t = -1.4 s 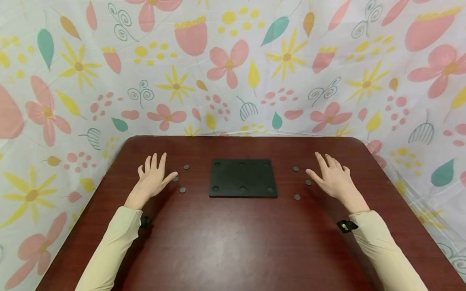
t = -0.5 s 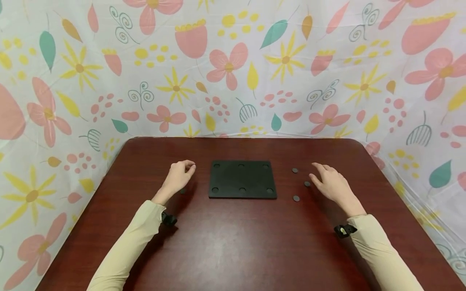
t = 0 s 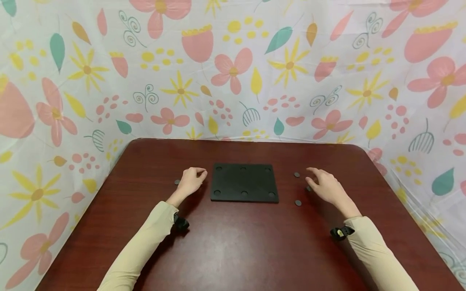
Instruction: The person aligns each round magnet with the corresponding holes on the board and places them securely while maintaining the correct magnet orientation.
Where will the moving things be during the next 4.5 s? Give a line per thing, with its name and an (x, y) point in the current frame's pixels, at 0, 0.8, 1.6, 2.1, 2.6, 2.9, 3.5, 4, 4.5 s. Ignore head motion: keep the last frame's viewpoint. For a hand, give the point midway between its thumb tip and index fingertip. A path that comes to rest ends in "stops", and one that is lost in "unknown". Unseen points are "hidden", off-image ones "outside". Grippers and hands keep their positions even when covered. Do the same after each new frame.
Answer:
left hand: (214, 171) (220, 174) stops
right hand: (314, 174) (317, 174) (317, 174) (315, 175) (315, 176) (315, 182) (316, 189) stops

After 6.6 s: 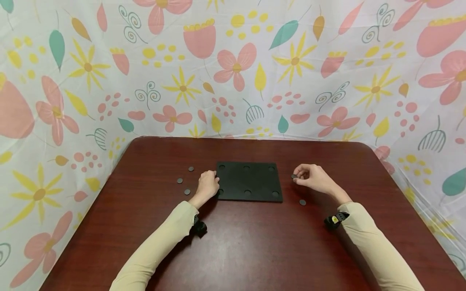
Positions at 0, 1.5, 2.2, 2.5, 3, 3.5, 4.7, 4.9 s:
round dark gray magnet: (294, 176) (279, 174) (274, 172) (273, 172) (268, 172) (265, 171) (258, 170) (256, 170)
right hand: (301, 178) (286, 175) (281, 175) (280, 175) (276, 174) (272, 173) (265, 172) (263, 171)

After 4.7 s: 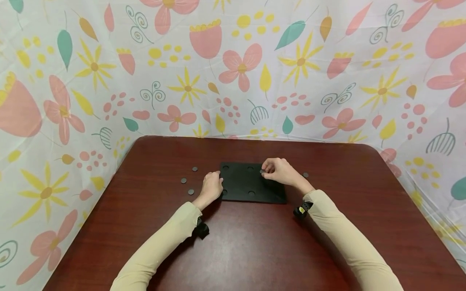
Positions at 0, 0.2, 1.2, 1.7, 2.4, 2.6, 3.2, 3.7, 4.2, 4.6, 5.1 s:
round dark gray magnet: (262, 171) (260, 171) (253, 167) (249, 167) (244, 167) (243, 167) (241, 166) (238, 165) (238, 165) (236, 165) (233, 165)
right hand: (269, 173) (267, 172) (260, 169) (257, 168) (252, 168) (251, 168) (248, 167) (246, 166) (245, 165) (244, 166) (240, 166)

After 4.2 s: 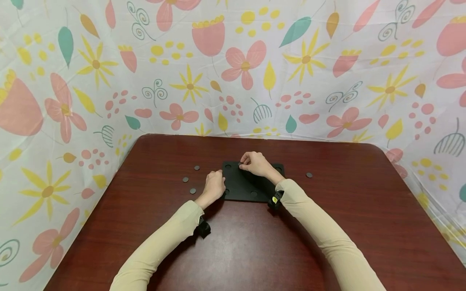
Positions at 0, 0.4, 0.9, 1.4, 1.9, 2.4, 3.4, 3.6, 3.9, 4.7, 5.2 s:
round dark gray magnet: (240, 164) (238, 165) (235, 165) (231, 165) (229, 165) stops
right hand: (248, 165) (246, 165) (242, 165) (239, 166) (236, 166) (235, 166) (236, 167) (238, 167) (241, 167) (252, 166) (257, 166)

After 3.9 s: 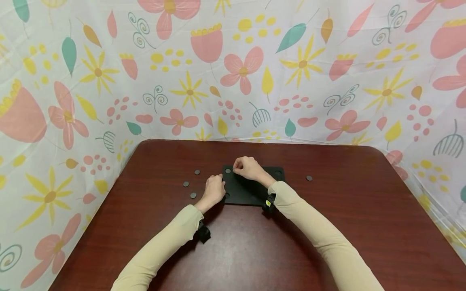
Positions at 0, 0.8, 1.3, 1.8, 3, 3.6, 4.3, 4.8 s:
right hand: (241, 170) (251, 169) (256, 169) (262, 171) (279, 171) (286, 173) (299, 172) (306, 171)

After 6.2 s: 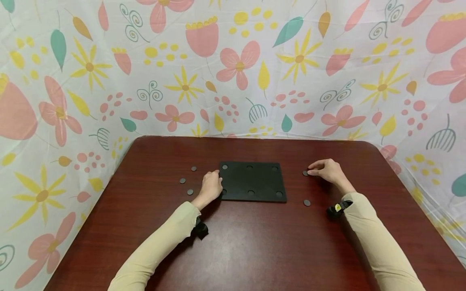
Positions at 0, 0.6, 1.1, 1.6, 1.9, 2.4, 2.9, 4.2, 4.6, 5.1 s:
round dark gray magnet: (305, 173) (305, 173) (304, 173) (304, 169) (302, 165) (298, 166) (294, 164) (286, 163) (282, 163) (278, 163)
right hand: (316, 170) (313, 173) (313, 173) (312, 170) (310, 167) (306, 166) (302, 165) (294, 164) (290, 165) (285, 165)

